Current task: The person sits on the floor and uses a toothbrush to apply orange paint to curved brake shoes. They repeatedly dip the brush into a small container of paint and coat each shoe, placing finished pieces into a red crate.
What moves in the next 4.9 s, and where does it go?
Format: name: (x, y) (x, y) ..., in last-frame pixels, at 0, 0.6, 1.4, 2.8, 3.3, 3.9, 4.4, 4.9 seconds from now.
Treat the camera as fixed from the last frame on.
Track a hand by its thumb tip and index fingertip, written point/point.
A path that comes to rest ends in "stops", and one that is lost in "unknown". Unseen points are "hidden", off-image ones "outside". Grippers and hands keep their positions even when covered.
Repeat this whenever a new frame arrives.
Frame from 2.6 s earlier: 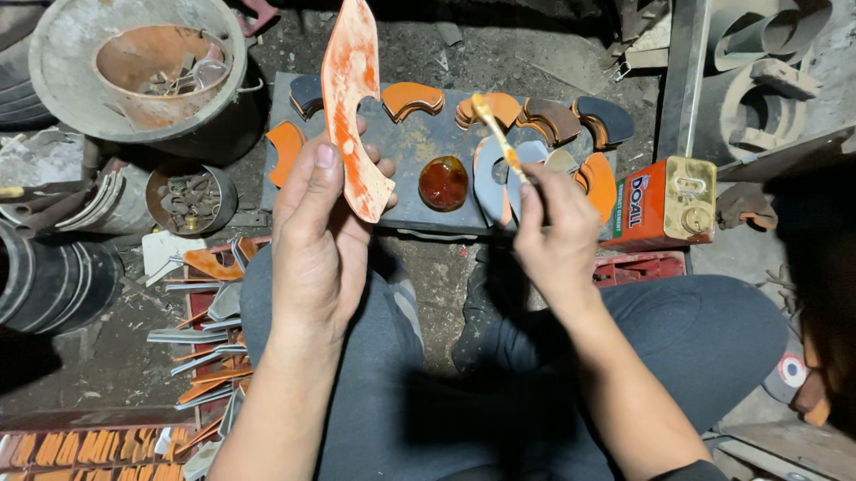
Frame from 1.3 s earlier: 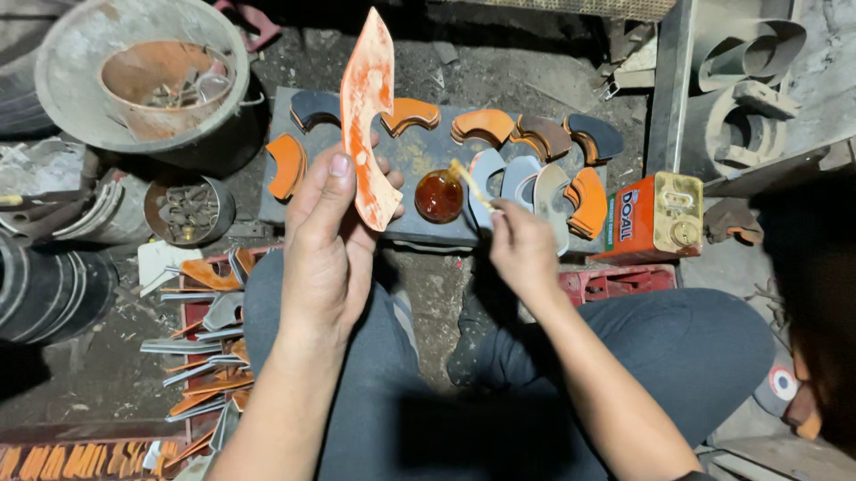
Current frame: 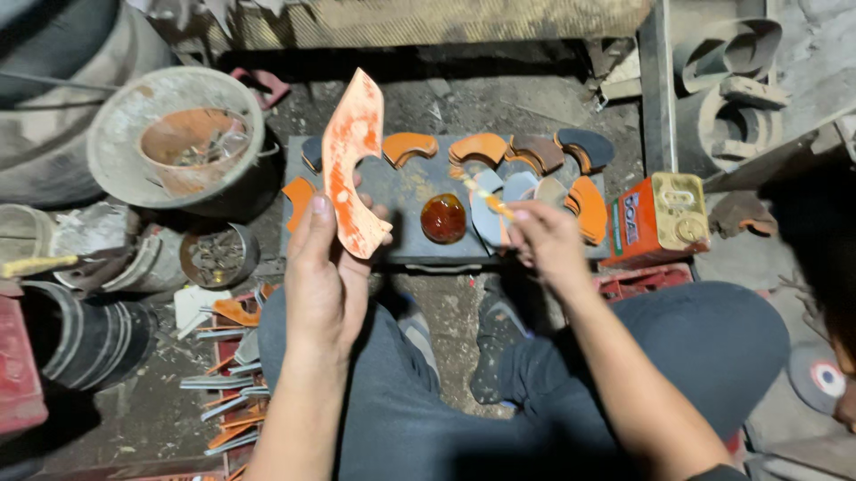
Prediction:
curved orange blade-shaped piece: (344, 160) (422, 168) (421, 177) (431, 180) (435, 182) (427, 178) (427, 177) (419, 178)
yellow and white toothbrush: (498, 204) (508, 170) (487, 192) (504, 172) (472, 205) (500, 188) (475, 202) (504, 178)
left hand: (315, 199)/(353, 180) (380, 197)/(427, 184) (384, 207)/(424, 195) (391, 211)/(432, 203) (395, 211)/(434, 204) (389, 212)/(431, 198) (388, 214)/(430, 199) (381, 214)/(425, 198)
right hand: (519, 216)/(506, 212) (550, 206)/(541, 181) (519, 219)/(511, 198) (533, 209)/(526, 187) (515, 234)/(505, 209) (527, 224)/(521, 199) (519, 237)/(511, 210) (535, 220)/(528, 195)

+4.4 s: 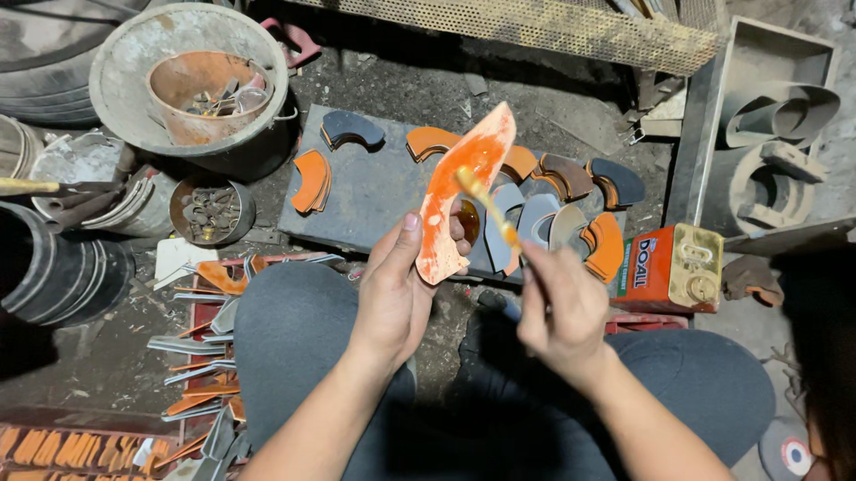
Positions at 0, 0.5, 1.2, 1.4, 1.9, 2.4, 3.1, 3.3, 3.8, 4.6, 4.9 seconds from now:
curved orange blade-shaped piece: (455, 184) (446, 184) (443, 188) (447, 189) (452, 193) (460, 198) (460, 203) (460, 202) (456, 201) (576, 167) (572, 162)
yellow and white toothbrush: (500, 222) (537, 203) (547, 197) (506, 231) (546, 201) (563, 180) (530, 208) (563, 197) (537, 212) (666, 230) (634, 201)
left hand: (406, 216)/(452, 208) (398, 214)/(447, 206) (397, 215)/(446, 209) (400, 216)/(449, 209) (405, 220)/(453, 215) (410, 221)/(458, 221) (411, 227)/(458, 226) (412, 225)/(457, 224) (410, 223)/(457, 221) (539, 198)/(575, 200) (541, 201)/(573, 200)
right hand: (538, 268)/(538, 240) (558, 254)/(559, 228) (567, 245)/(570, 219) (546, 270)/(542, 243) (568, 241)/(565, 213) (583, 230)/(587, 204) (558, 252)/(557, 226) (588, 240)/(595, 217) (562, 254)/(566, 231) (649, 268)/(654, 233) (651, 259)/(658, 226)

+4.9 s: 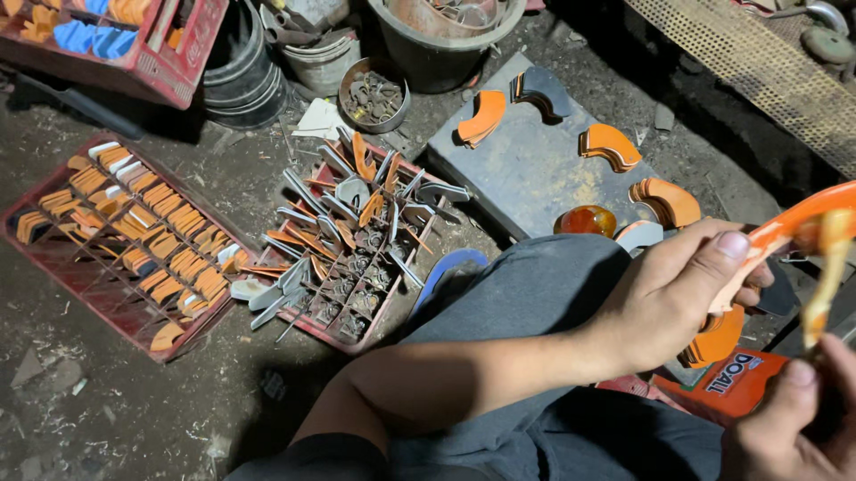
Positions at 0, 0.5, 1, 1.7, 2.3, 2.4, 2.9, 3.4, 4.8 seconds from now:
curved orange blade-shaped piece: (792, 227) (782, 241) (778, 250) (711, 220) (743, 209) (715, 206) (691, 218) (681, 217) (663, 203)
yellow and white toothbrush: (821, 301) hidden hidden hidden (828, 301) (776, 291) (711, 264) (767, 262) (759, 280)
left hand: (734, 245)/(755, 265) (746, 241)/(771, 263) (737, 253)/(758, 268) (668, 228)/(709, 241) (680, 211)/(710, 224) (656, 207)/(690, 224) (641, 204)/(668, 234) (633, 209)/(655, 231) (604, 193)/(642, 219)
right hand: (802, 363)/(829, 338) (778, 356)/(802, 333) (771, 341)/(792, 318) (751, 332)/(768, 312) (818, 369)/(845, 352) (768, 358)/(799, 339) (716, 322)/(741, 302) (755, 314)/(786, 293) (756, 341)/(786, 320)

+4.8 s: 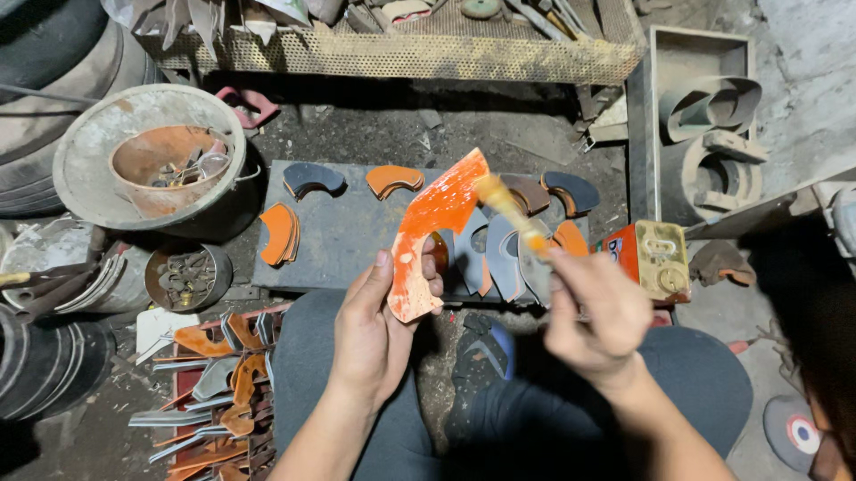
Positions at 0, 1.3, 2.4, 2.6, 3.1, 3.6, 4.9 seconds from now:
curved orange blade-shaped piece: (428, 224) (436, 225) (434, 224) (440, 224) (443, 227) (448, 230) (467, 244)
yellow and white toothbrush: (527, 232) (495, 245) (494, 263) (487, 257) (510, 245) (482, 263) (547, 251)
left hand: (379, 253)/(428, 244) (394, 251)/(435, 247) (394, 249)/(437, 241) (395, 251)/(427, 230) (408, 254)/(425, 239) (411, 257)/(430, 241) (434, 296)/(420, 227)
right hand: (564, 274)/(559, 252) (527, 282)/(521, 263) (537, 298)/(527, 275) (532, 291)/(524, 270) (544, 280)/(539, 259) (526, 291)/(518, 274) (579, 296)/(567, 273)

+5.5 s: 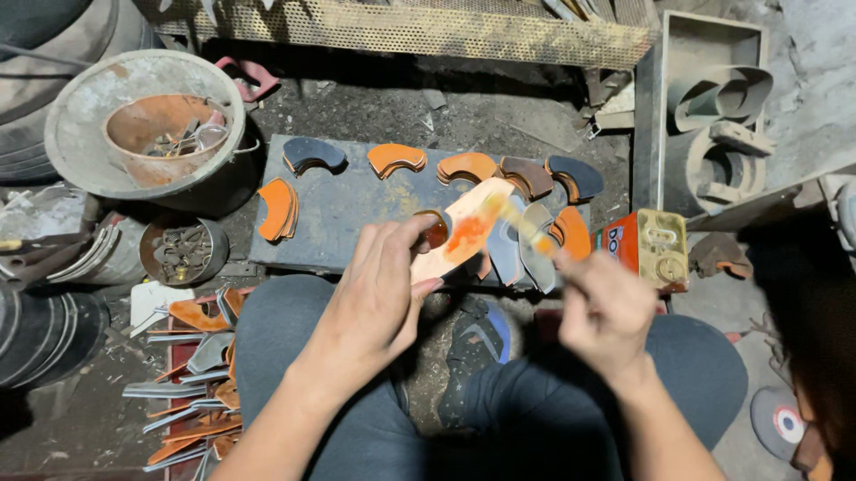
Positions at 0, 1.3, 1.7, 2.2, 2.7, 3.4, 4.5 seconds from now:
curved orange blade-shaped piece: (464, 231) (478, 232) (477, 238) (478, 239) (479, 236) (476, 229) (462, 214)
yellow and white toothbrush: (535, 237) (506, 250) (518, 235) (536, 227) (576, 218) (574, 215) (499, 269)
left hand: (434, 283)/(429, 216) (445, 288)/(448, 222) (443, 288)/(446, 224) (442, 290)/(446, 221) (439, 290)/(432, 204) (434, 284)/(429, 202) (427, 275)/(410, 187)
right hand: (577, 276)/(563, 260) (549, 278)/(542, 270) (547, 282)/(535, 265) (566, 269)/(555, 254) (601, 260)/(596, 250) (608, 256)/(600, 240) (547, 301)/(531, 282)

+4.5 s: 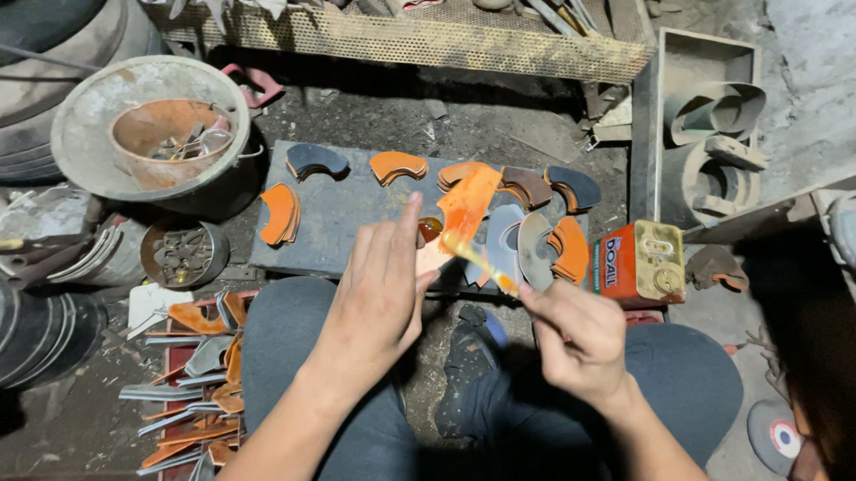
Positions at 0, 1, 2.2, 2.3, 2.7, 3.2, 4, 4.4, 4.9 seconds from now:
curved orange blade-shaped piece: (463, 220) (457, 213) (490, 238) (496, 244) (498, 265) (487, 264) (446, 224) (450, 231) (429, 208)
yellow and white toothbrush: (498, 275) (499, 264) (607, 167) (603, 161) (560, 187) (555, 190) (498, 252) (516, 237) (489, 241)
left hand: (426, 280)/(412, 193) (424, 276)/(402, 187) (410, 270)/(352, 201) (446, 299)/(447, 213) (461, 294)/(484, 251) (441, 273)/(471, 241) (398, 248)/(420, 216) (403, 250)/(422, 227) (385, 238)/(403, 212)
right hand: (545, 308)/(529, 288) (553, 300)/(539, 281) (581, 216)/(572, 236) (581, 208)/(574, 233) (548, 228)/(550, 248) (539, 230)/(541, 248) (526, 272)/(529, 268) (531, 265)/(536, 268) (510, 258)/(520, 238)

